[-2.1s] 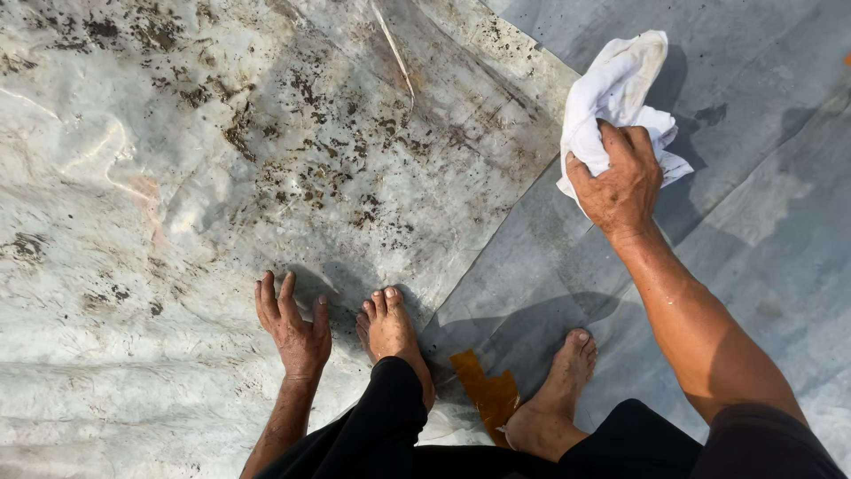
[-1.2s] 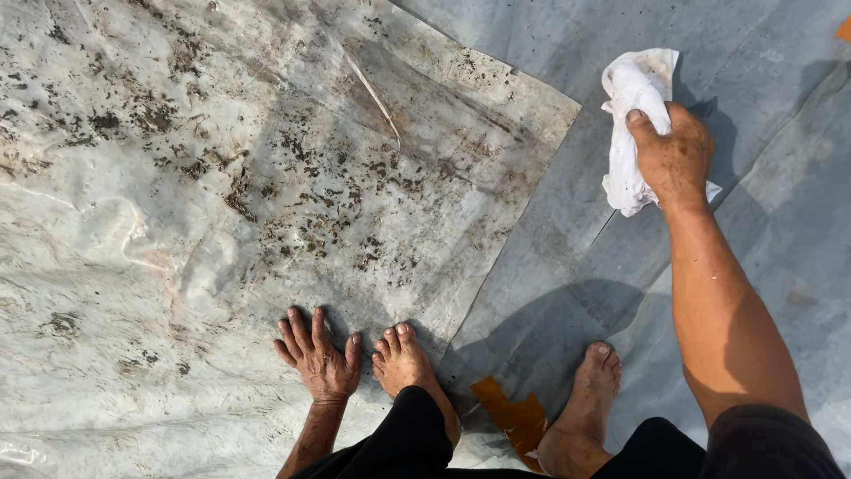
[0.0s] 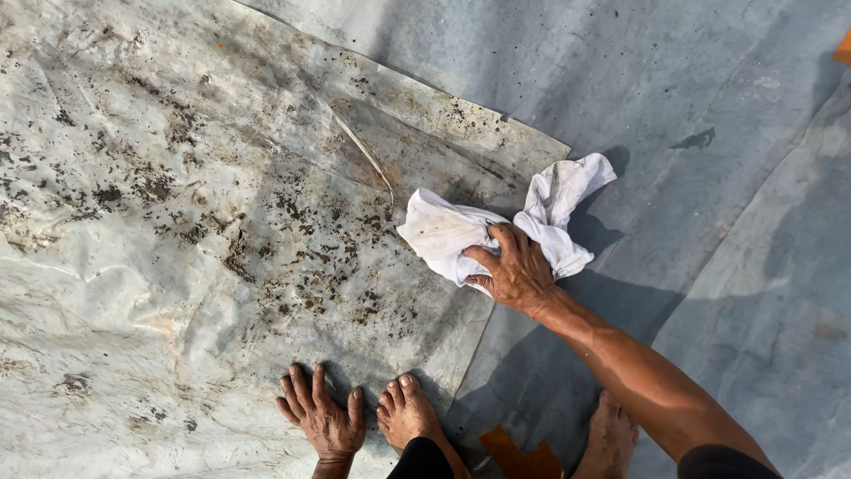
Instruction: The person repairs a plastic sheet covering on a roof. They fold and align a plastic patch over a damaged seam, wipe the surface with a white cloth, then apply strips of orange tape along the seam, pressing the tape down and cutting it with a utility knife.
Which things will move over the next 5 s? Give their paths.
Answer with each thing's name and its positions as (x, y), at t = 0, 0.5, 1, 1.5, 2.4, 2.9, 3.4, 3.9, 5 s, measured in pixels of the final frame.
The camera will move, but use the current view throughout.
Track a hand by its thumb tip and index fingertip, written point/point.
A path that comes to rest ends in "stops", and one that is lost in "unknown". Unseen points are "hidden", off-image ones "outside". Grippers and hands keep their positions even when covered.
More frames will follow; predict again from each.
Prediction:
white cloth: (505, 229) (497, 271) (474, 272) (459, 315) (644, 138) (598, 108) (601, 86) (548, 132) (491, 234)
left hand: (355, 388)/(313, 364) (362, 387)/(321, 362) (364, 385)/(322, 361) (365, 384)/(322, 359) (367, 377)/(324, 353) (368, 375)/(323, 351) (369, 374)/(325, 351) (370, 379)/(327, 355) (368, 381)/(324, 358)
right hand: (469, 280)/(468, 247) (445, 313)/(451, 277) (465, 281)/(463, 255) (453, 330)/(446, 297) (558, 156)/(581, 124) (534, 116)/(548, 82) (560, 90)/(589, 78) (517, 171)/(543, 135) (491, 246)/(477, 244)

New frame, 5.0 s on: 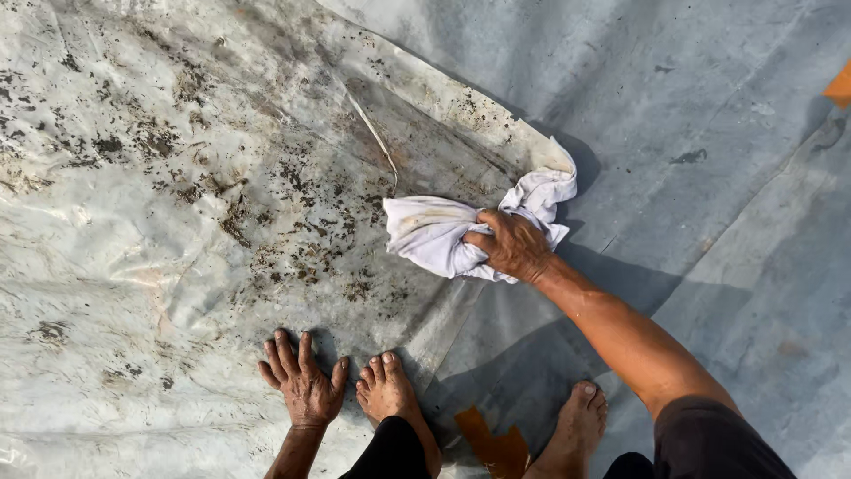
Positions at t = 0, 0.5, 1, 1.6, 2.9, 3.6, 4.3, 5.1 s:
white cloth: (479, 229) (452, 276) (553, 156) (570, 129) (546, 137) (666, 92) (703, 133) (659, 148)
right hand: (478, 241)/(465, 237) (448, 303)/(432, 297) (485, 219)/(498, 183) (504, 196)/(529, 151) (518, 153)/(536, 124) (640, 87)/(687, 60) (451, 193)/(505, 159) (632, 176)/(632, 153)

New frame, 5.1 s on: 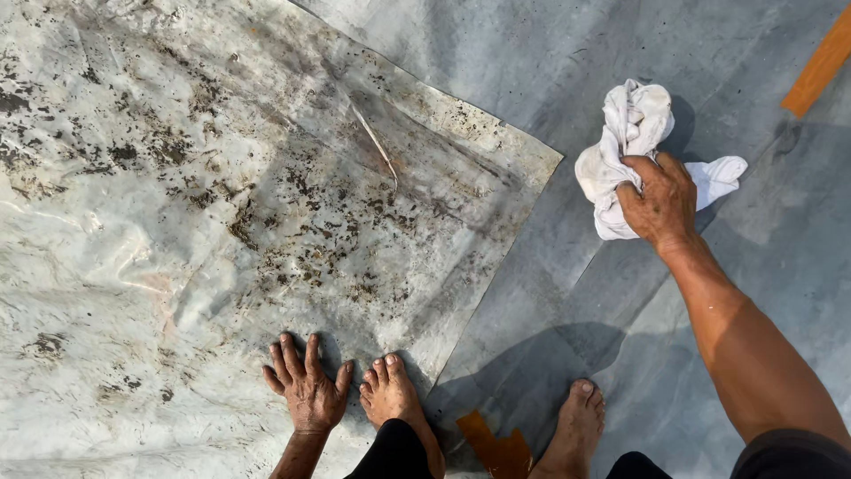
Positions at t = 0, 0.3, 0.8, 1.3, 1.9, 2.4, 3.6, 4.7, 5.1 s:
white cloth: (638, 160) (472, 228) (721, 283) outside stops
orange tape roll: hidden hidden hidden hidden hidden hidden outside (732, 332) (756, 330)
left hand: (349, 364)/(310, 336) (347, 361)/(308, 335) (347, 362)/(307, 335) (346, 374)/(296, 351) (384, 434)/(340, 404) (335, 317)/(310, 317) (604, 284)/(603, 275) (689, 366)/(729, 341) (684, 343)/(709, 342)
right hand: (615, 185)/(614, 164) (446, 257)/(435, 236) (728, 301)/(727, 306) (528, 151)/(557, 117) (532, 140)/(548, 136) outside outside (767, 399)/(835, 398) (778, 392)/outside

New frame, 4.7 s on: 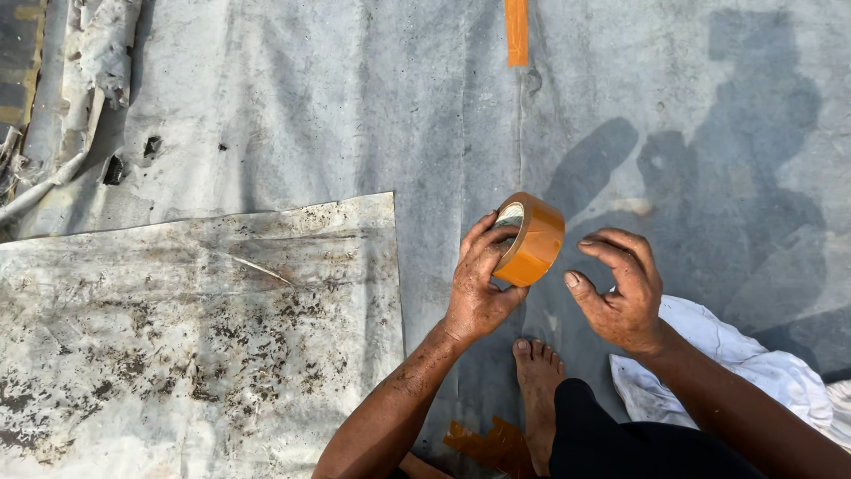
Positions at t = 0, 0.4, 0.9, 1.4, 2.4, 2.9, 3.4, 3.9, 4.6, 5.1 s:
orange tape roll: (525, 239) (513, 231) (504, 231) (512, 236) (515, 238) (514, 244) (516, 246) (529, 276) (521, 280) (509, 279)
left hand: (528, 282)/(521, 248) (514, 269)/(511, 258) (501, 261)/(502, 260) (503, 269)/(508, 263) (499, 274)/(510, 264) (495, 279)/(511, 265) (494, 278)/(513, 265) (535, 319)/(527, 246) (533, 304)/(530, 257) (523, 296)/(509, 259)
right hand: (564, 270)/(581, 239) (540, 261)/(551, 212) (537, 259)/(541, 245) (538, 268)/(543, 242) (545, 265)/(554, 238) (550, 264)/(554, 253) (548, 261)/(551, 229) (552, 259)/(544, 249) (541, 276)/(539, 262) (522, 278)/(524, 274)

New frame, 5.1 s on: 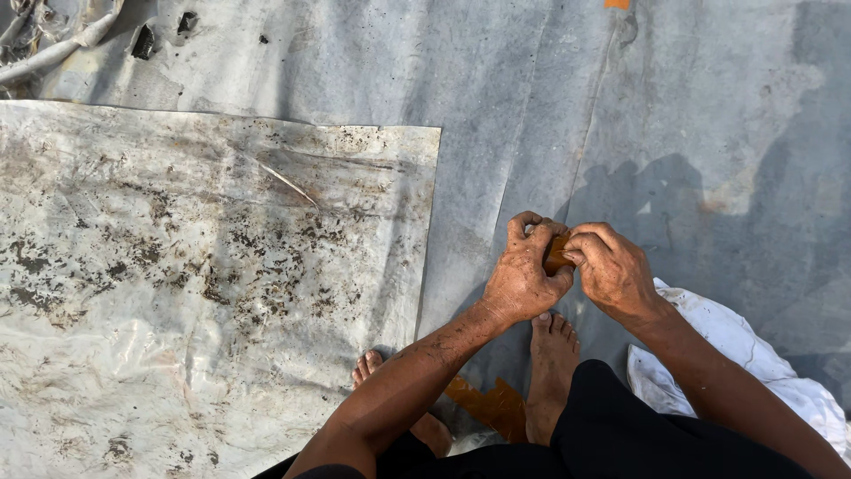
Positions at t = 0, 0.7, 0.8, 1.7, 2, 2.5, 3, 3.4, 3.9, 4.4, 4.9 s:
orange tape roll: (556, 249) (545, 239) (546, 240) (479, 129) (464, 121) (470, 118) (474, 117) (468, 121) (478, 120) (476, 111) (493, 98)
orange tape strip: hidden hidden hidden (434, 174) (420, 156) (420, 154) (426, 153) (428, 152) stops
left hand: (568, 269)/(563, 227) (549, 238)/(542, 234) (541, 232)/(534, 231) (416, 186)/(413, 194) (405, 161)/(399, 172) (409, 160)/(406, 173) (441, 164)/(396, 145) (469, 172)/(419, 134) (478, 175)/(429, 130) (496, 162)/(445, 126) (504, 159)/(438, 126)
right hand: (570, 250)/(573, 247) (549, 282)/(569, 243) (545, 278)/(556, 250) (448, 166)/(471, 148) (430, 148)/(455, 136) (433, 147)/(462, 137) (436, 147)/(463, 138) (431, 153)/(455, 138) (445, 147)/(460, 135) (442, 143)/(449, 125) (469, 121)/(477, 115)

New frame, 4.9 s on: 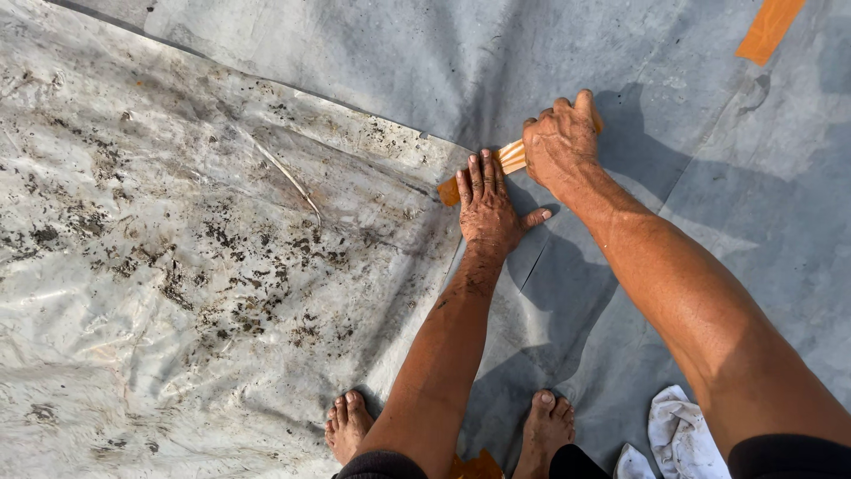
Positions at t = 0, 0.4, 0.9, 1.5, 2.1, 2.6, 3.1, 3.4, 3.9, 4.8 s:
orange tape roll: (572, 129) (565, 119) (570, 128) (590, 136) (601, 117) (631, 106) (644, 109) (647, 115) (673, 80) (418, 203)
blue utility knife: hidden hidden hidden outside outside (753, 428) (583, 163) (586, 162) (609, 234) (690, 354)
orange tape strip: (481, 173) (483, 168) (491, 165) (504, 183) (506, 177) (527, 168) (531, 175) (540, 174) (541, 169) (509, 174)
left hand: (563, 211)/(493, 141) (578, 199)/(512, 132) (553, 162)/(520, 115) (584, 151)/(590, 135) (593, 134)/(585, 121) (626, 129)/(625, 98) (643, 141)/(644, 110) (646, 147)/(650, 112) (675, 118)/(676, 81) (432, 251)/(423, 226)
right hand: (532, 149)/(544, 142) (514, 149)/(527, 107) (521, 155)/(552, 91) outside outside (714, 427)/(736, 417) (562, 179)/(569, 178) (569, 189)/(577, 171) (586, 234)/(594, 233) (453, 200)/(476, 141)

